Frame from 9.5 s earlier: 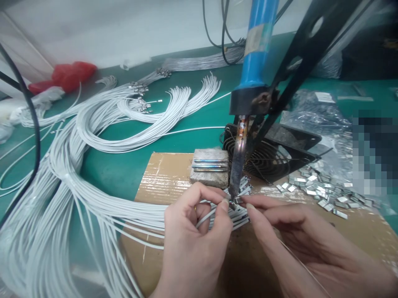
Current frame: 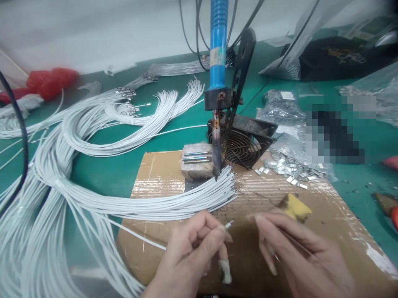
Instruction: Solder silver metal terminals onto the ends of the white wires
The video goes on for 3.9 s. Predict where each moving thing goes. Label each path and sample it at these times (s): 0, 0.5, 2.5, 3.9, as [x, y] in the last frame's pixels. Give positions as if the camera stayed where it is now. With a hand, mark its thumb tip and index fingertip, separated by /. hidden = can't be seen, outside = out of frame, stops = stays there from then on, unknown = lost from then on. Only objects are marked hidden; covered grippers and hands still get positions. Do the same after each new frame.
white wire: [148, 241] [148, 245] [144, 241] [137, 245]
thin solder wire: [298, 252] hidden [292, 258] hidden
left hand: [229, 226]/[226, 247] [232, 225]/[220, 241] [232, 217]/[217, 231] [225, 220]/[211, 234]

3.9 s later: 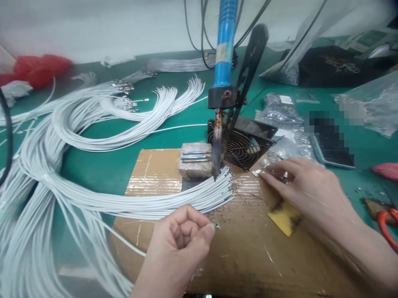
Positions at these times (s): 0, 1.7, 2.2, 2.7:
white wire: [131, 246] [128, 238] [128, 238] [133, 242]
silver metal terminal: [256, 173] hidden hidden [233, 225]
left hand: [223, 221]/[207, 235] [211, 225]/[203, 238] [217, 227]/[206, 241] [226, 228]/[212, 237]

